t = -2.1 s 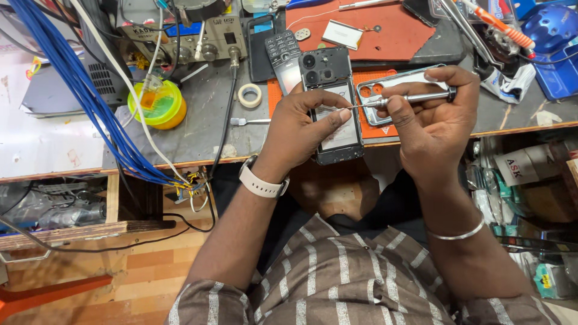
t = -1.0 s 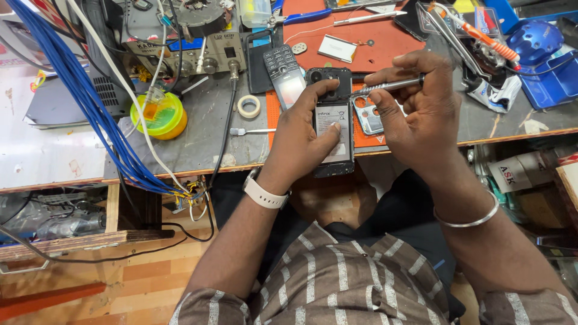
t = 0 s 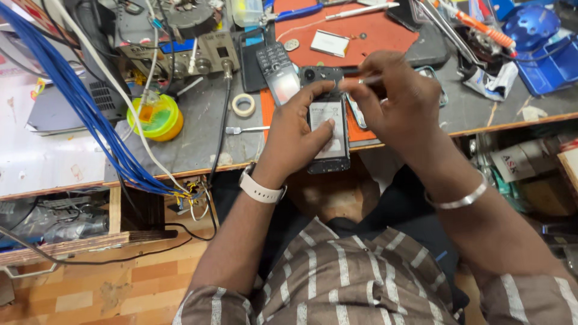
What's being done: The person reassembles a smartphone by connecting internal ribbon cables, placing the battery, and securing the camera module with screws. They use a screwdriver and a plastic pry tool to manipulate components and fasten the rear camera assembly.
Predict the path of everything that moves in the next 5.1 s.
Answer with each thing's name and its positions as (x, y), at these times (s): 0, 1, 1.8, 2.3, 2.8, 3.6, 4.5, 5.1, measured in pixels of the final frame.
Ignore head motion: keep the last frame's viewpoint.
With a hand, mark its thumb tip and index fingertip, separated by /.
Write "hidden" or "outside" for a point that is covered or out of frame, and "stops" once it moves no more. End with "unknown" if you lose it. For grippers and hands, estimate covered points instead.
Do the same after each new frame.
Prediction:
silver precision screwdriver: (368, 81) (470, 67) (482, 89) (389, 108) (389, 106) (388, 107) (365, 79) (356, 76)
left hand: (329, 122)/(328, 86) (319, 118)/(321, 81) (320, 119)/(324, 98) (337, 123)/(332, 109) (337, 122)/(336, 111) (338, 121)/(336, 111) (335, 124)/(317, 62) (334, 125)/(317, 64)
right hand: (349, 87)/(367, 63) (447, 75)/(485, 54) (467, 90)/(506, 73) (377, 112)/(407, 90) (380, 111)/(409, 93) (380, 110)/(409, 91) (356, 88)/(376, 65) (336, 83)/(354, 60)

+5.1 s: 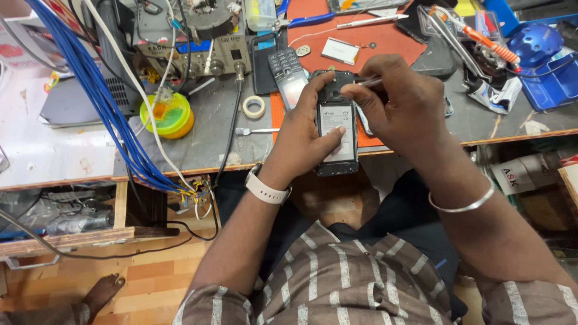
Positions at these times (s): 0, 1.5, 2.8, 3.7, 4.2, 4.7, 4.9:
silver precision screwdriver: (367, 84) (500, 101) (396, 110) (396, 107) (399, 91) stops
left hand: (341, 130)/(328, 71) (331, 133)/(321, 78) (343, 124)/(341, 116) stops
right hand: (347, 90)/(366, 68) (481, 97)/(521, 81) (385, 115)/(416, 87) (386, 112)/(416, 84) (389, 95)/(419, 71) (384, 94)/(413, 70) (385, 94)/(414, 71)

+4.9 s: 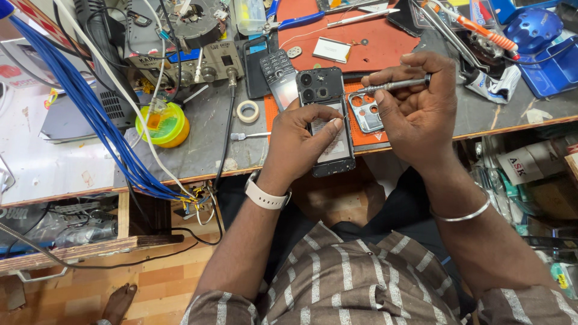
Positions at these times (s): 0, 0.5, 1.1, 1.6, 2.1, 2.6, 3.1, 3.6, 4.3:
silver precision screwdriver: (388, 87) (387, 86) (389, 87) (387, 87) (383, 86) (374, 83) stops
right hand: (379, 91)/(406, 66) (378, 91)/(405, 65) (380, 91)/(407, 66) (377, 91)/(404, 66) (372, 91)/(393, 63) (363, 89)/(377, 62) (360, 88)/(375, 62) (358, 88)/(374, 60) (359, 85)/(379, 62)

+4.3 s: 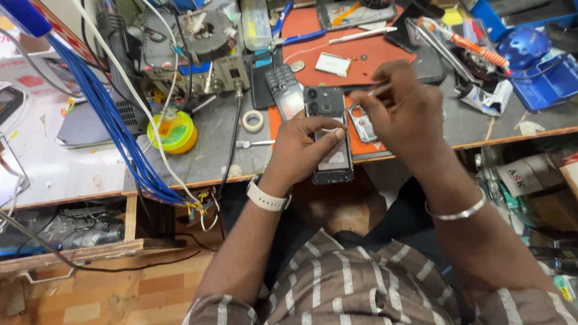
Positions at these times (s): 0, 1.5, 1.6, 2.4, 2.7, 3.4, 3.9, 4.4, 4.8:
black smartphone with exposed battery: (329, 135) (320, 156) (320, 152) (322, 132) (320, 134) (321, 135) (325, 138) stops
silver precision screwdriver: (374, 93) hidden hidden (381, 117) (373, 123) (374, 124) (358, 106) (346, 108) (335, 107)
left hand: (339, 133)/(339, 126) (328, 157)/(316, 157) (337, 147)/(330, 141) (333, 131)/(331, 127) (334, 139)/(331, 130) (334, 142)/(329, 125) (326, 139)/(306, 88) stops
right hand: (359, 98)/(377, 76) (345, 135)/(356, 114) (345, 123)/(353, 107) (379, 119)/(397, 93) (371, 128)/(387, 103) (370, 128)/(387, 105) (348, 114)/(365, 85) (337, 116)/(347, 88) (325, 119)/(335, 88)

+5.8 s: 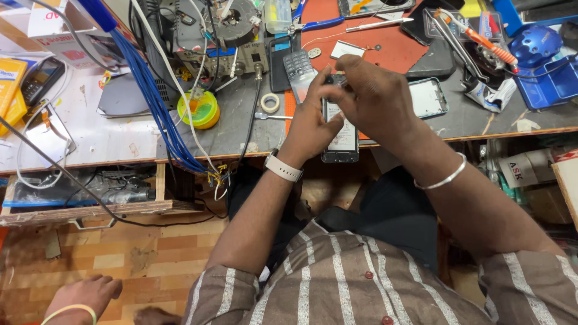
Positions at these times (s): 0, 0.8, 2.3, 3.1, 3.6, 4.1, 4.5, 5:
silver precision screwdriver: (341, 81) (341, 79) (479, 120) (435, 102) (392, 103) stops
left hand: (340, 118)/(324, 67) (341, 115)/(328, 63) (342, 126)/(338, 80) (347, 122)/(347, 107) (354, 119)/(349, 106) (350, 117)/(348, 112) stops
right hand: (325, 90)/(336, 65) (327, 91)/(335, 61) (471, 116)/(498, 108) (432, 99)/(454, 84) (392, 101)/(407, 86) (390, 103)/(407, 87) stops

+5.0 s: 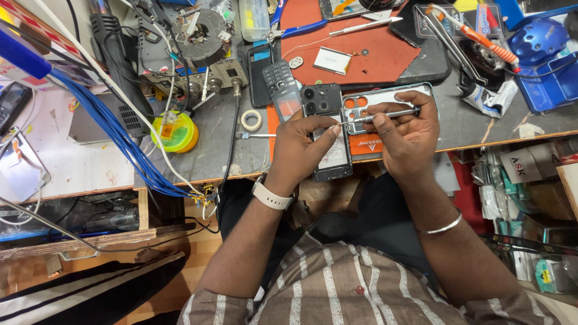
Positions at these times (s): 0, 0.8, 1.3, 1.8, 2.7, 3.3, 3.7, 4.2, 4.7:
silver precision screwdriver: (383, 116) (383, 117) (386, 113) (385, 115) (374, 89) (358, 82) (360, 81) stops
right hand: (380, 116)/(398, 95) (379, 117)/(400, 96) (384, 114)/(406, 93) (382, 115)/(402, 94) (365, 93)/(387, 70) (356, 90)/(360, 59) (342, 89)/(359, 64) (339, 86)/(360, 55) (344, 82)/(360, 58)

